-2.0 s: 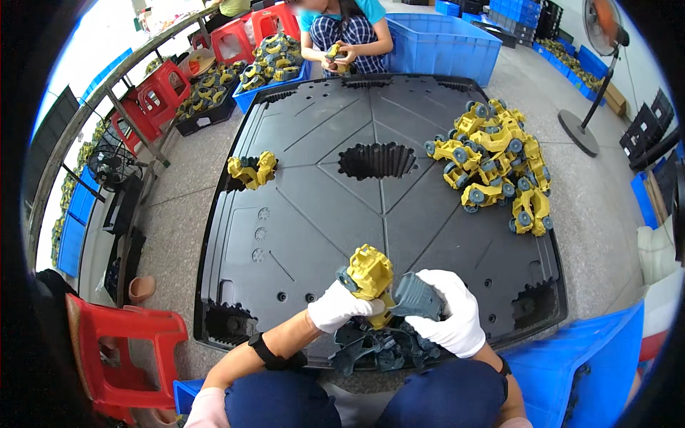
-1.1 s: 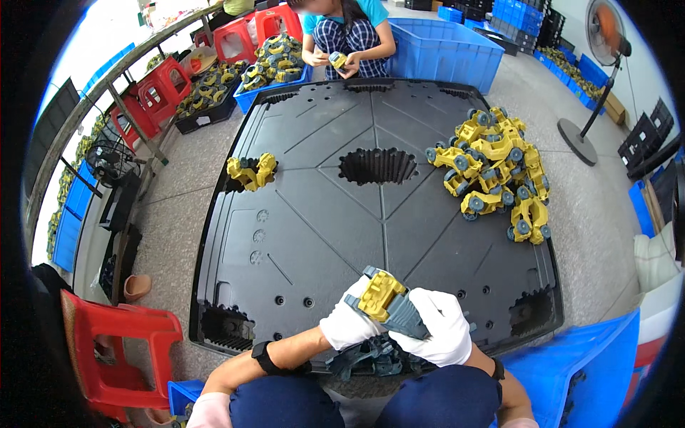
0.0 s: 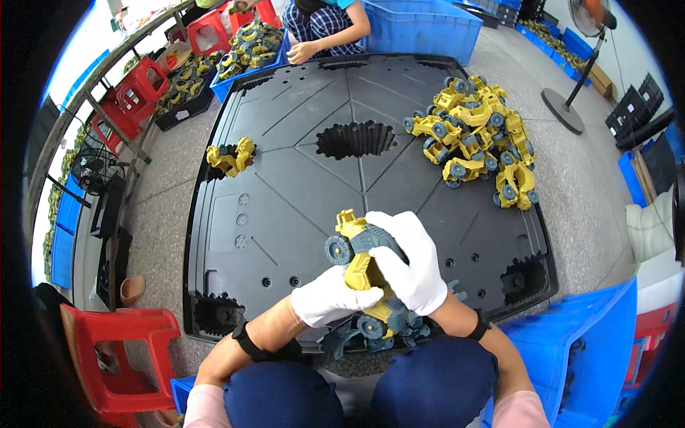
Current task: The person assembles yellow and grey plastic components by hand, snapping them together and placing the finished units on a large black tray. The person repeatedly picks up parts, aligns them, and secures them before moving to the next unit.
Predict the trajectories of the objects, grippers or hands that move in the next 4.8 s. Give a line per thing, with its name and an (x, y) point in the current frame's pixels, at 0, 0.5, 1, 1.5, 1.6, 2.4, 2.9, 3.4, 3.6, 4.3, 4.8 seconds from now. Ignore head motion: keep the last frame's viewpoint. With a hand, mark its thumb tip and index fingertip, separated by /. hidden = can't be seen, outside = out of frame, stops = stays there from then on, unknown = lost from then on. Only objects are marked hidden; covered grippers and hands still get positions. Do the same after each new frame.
yellow toy car chassis: (364, 272) (329, 259) hidden hidden hidden hidden hidden hidden hidden hidden hidden
grey plastic car shell: (382, 257) (348, 258) hidden hidden hidden hidden hidden hidden hidden hidden hidden
yellow toy car chassis: (507, 185) (507, 185) (507, 181) (498, 196) (489, 207) (348, 237) (360, 255) (382, 274) (386, 273) (385, 270) (384, 275)
grey plastic car shell: hidden hidden (429, 303) (429, 303) (429, 303) (433, 303) (420, 305) (436, 280) (428, 274) (415, 290) (409, 297)
left hand: (381, 294)/(393, 266) (346, 275)/(350, 261) (173, 394)/(170, 398) (193, 353)/(193, 361) (196, 351)/(196, 359) (357, 235)/(361, 221) (372, 260)/(374, 249) (395, 289)/(395, 276) (399, 297)/(401, 258) (395, 293)/(397, 266) (398, 298)/(398, 264)
right hand: (378, 252)/(376, 219) (361, 276)/(371, 219) (502, 197)/(522, 185) (493, 220)/(506, 206) (490, 231)/(502, 217) (468, 296)/(459, 280) (441, 306)/(430, 288) (423, 303)/(444, 272) (423, 299)/(439, 262) (410, 315)/(427, 273) (405, 325)/(428, 269)

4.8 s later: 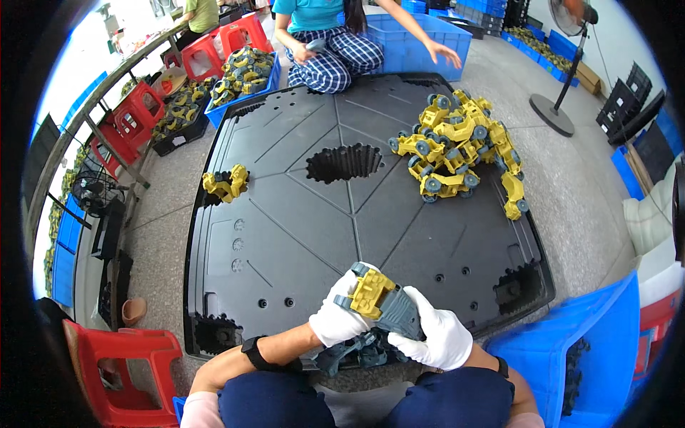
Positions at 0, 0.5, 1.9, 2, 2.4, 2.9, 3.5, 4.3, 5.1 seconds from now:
yellow toy car chassis: (369, 294) (380, 293) (266, 283) (216, 304) hidden hidden hidden hidden hidden
grey plastic car shell: (398, 314) (402, 295) (256, 269) (213, 293) hidden hidden hidden hidden hidden
yellow toy car chassis: (514, 196) (514, 196) (514, 196) (514, 196) (511, 189) (459, 241) (347, 268) (295, 290) (308, 294)
grey plastic car shell: hidden hidden hidden hidden hidden hidden hidden (394, 278) (412, 278)
left hand: (385, 315)/(383, 283) (390, 339)/(406, 304) (257, 286)/(276, 264) (221, 300)/(230, 287) (204, 354)/(199, 347) (197, 385)/(195, 378) (362, 287)/(381, 256) (304, 297)/(313, 278) (320, 304)/(325, 282)
right hand: (391, 341)/(411, 286) (394, 316)/(420, 264) (351, 295)/(352, 245) (423, 223)/(433, 212) (498, 205)/(515, 202) (459, 292)/(461, 260) (385, 315)/(381, 280) (397, 284)/(390, 271) (455, 281)/(457, 269)

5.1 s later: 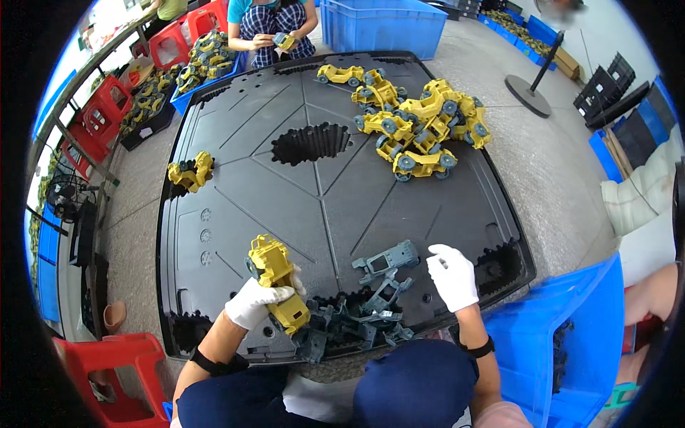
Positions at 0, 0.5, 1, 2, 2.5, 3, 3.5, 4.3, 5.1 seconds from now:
yellow toy car chassis: (278, 284) (285, 285) (288, 275) (295, 277) (302, 289) (304, 280) (310, 265) (273, 262) (155, 324)
grey plastic car shell: (386, 261) (377, 249) (332, 272) (331, 288) (328, 268) (318, 263) (327, 250) (295, 276) (168, 331)
left hand: (291, 294)/(295, 270) (299, 295)/(306, 268) (311, 298)/(307, 262) (332, 311)/(334, 282) (339, 321)/(345, 289) (314, 299)/(332, 264) (317, 285)/(329, 257) (299, 300)/(306, 237) (190, 352)/(175, 327)
right hand: (431, 262)/(433, 250) (372, 237)/(388, 225) (337, 294)/(335, 251) (326, 311)/(327, 257) (328, 278)/(325, 231) (320, 260)/(318, 223) (335, 257)/(335, 225) (323, 285)/(327, 245) (378, 245)/(381, 227)

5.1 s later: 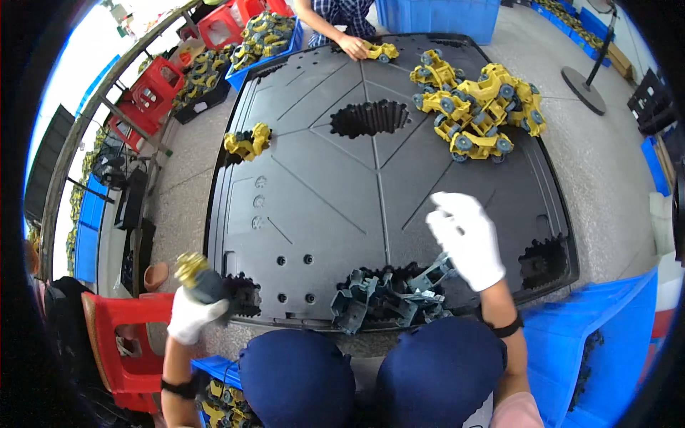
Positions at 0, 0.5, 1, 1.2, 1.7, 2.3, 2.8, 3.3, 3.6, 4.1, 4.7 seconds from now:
yellow toy car chassis: (196, 278) outside hidden hidden hidden hidden hidden hidden hidden hidden hidden
grey plastic car shell: (209, 287) outside hidden hidden hidden hidden hidden hidden hidden hidden hidden
yellow toy car chassis: hidden hidden hidden hidden hidden hidden hidden hidden (490, 116) (428, 165) (407, 183)
grey plastic car shell: (431, 276) hidden hidden hidden (426, 281) (405, 273) (443, 225) (436, 223) (430, 214) (454, 233) (467, 232)
yellow toy car chassis: (481, 146) (481, 146) (481, 146) (481, 146) (481, 146) (481, 146) (481, 146) (481, 146) (481, 147) (410, 206) (373, 238)
grey plastic car shell: hidden hidden hidden hidden hidden (357, 267) (345, 242) stops
yellow toy car chassis: hidden hidden hidden hidden hidden hidden (445, 100) (445, 100) (445, 100) (353, 139) (331, 161)
yellow toy car chassis: hidden hidden hidden hidden hidden hidden hidden hidden hidden (384, 159) (353, 180)
left hand: (227, 308)/(216, 284) outside outside outside (251, 281)/(248, 268) (323, 264)/(326, 258) (351, 201)/(353, 198) (476, 152)/(492, 134) (467, 149)/(480, 132) (378, 207)/(393, 186) (403, 208)/(394, 161)

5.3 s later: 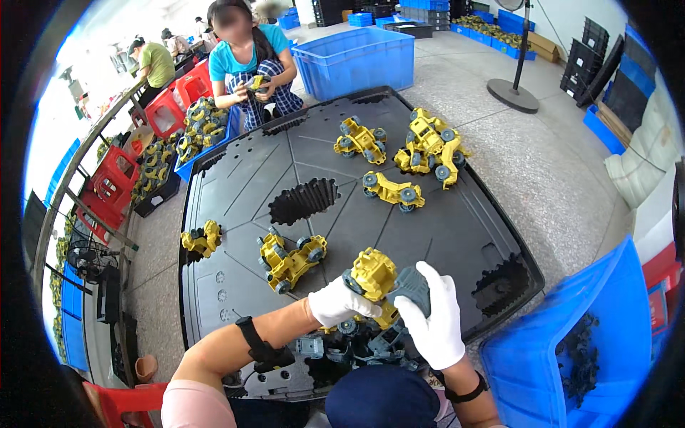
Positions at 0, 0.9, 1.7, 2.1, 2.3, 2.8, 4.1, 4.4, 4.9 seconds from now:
yellow toy car chassis: (375, 282) (392, 286) (395, 294) (404, 300) (403, 299) (412, 279) hidden hidden hidden
grey plastic car shell: (410, 292) (419, 307) (417, 318) (422, 317) (420, 311) (430, 299) hidden outside hidden
left hand: (380, 317)/(393, 277) (390, 324)/(407, 277) (385, 282)/(399, 277) (399, 338)/(416, 306) (396, 338)/(410, 320) (414, 331)/(427, 286) unknown
right hand: (396, 305)/(424, 265) (401, 321)/(431, 280) (395, 332)/(431, 289) (402, 331)/(438, 284) (403, 324)/(437, 277) (407, 308)/(448, 266) (336, 325)/(329, 323) (358, 313)/(353, 312) (346, 379)/(341, 372)

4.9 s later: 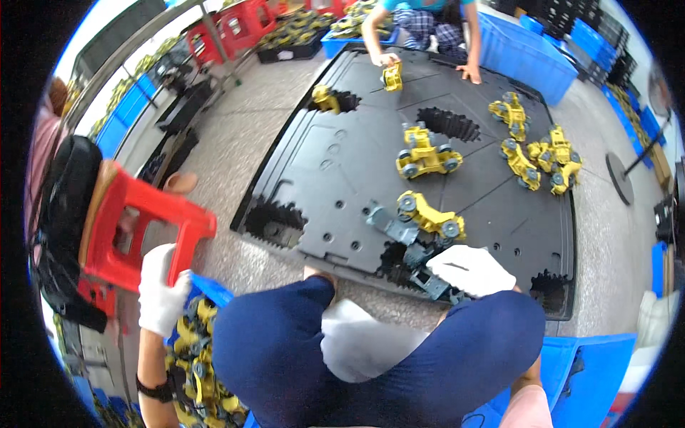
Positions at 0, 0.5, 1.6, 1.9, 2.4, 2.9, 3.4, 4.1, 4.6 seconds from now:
yellow toy car chassis: (430, 216) (433, 218) (390, 216) (333, 190) (362, 219) (395, 223) (398, 211) (402, 209) (407, 208)
grey plastic car shell: (391, 225) (391, 225) (391, 225) (391, 223) (410, 224) (430, 197) (431, 203) (426, 214) (428, 218)
left hand: (185, 276)/(172, 248) (390, 179)/(394, 173) (403, 205)/(412, 208) (340, 176)/(351, 165) (371, 230)/(381, 195) (402, 228)/(423, 209) (409, 228)/(411, 194) (414, 224)/(406, 194) (422, 234)/(420, 201)
right hand: (440, 273)/(434, 266) (455, 228)/(460, 211) (449, 214)/(452, 205) (400, 249)/(409, 223) (417, 240)/(418, 225) (419, 205)/(427, 194) (412, 218)/(426, 201) (408, 224)/(422, 218) (409, 225)/(422, 215)

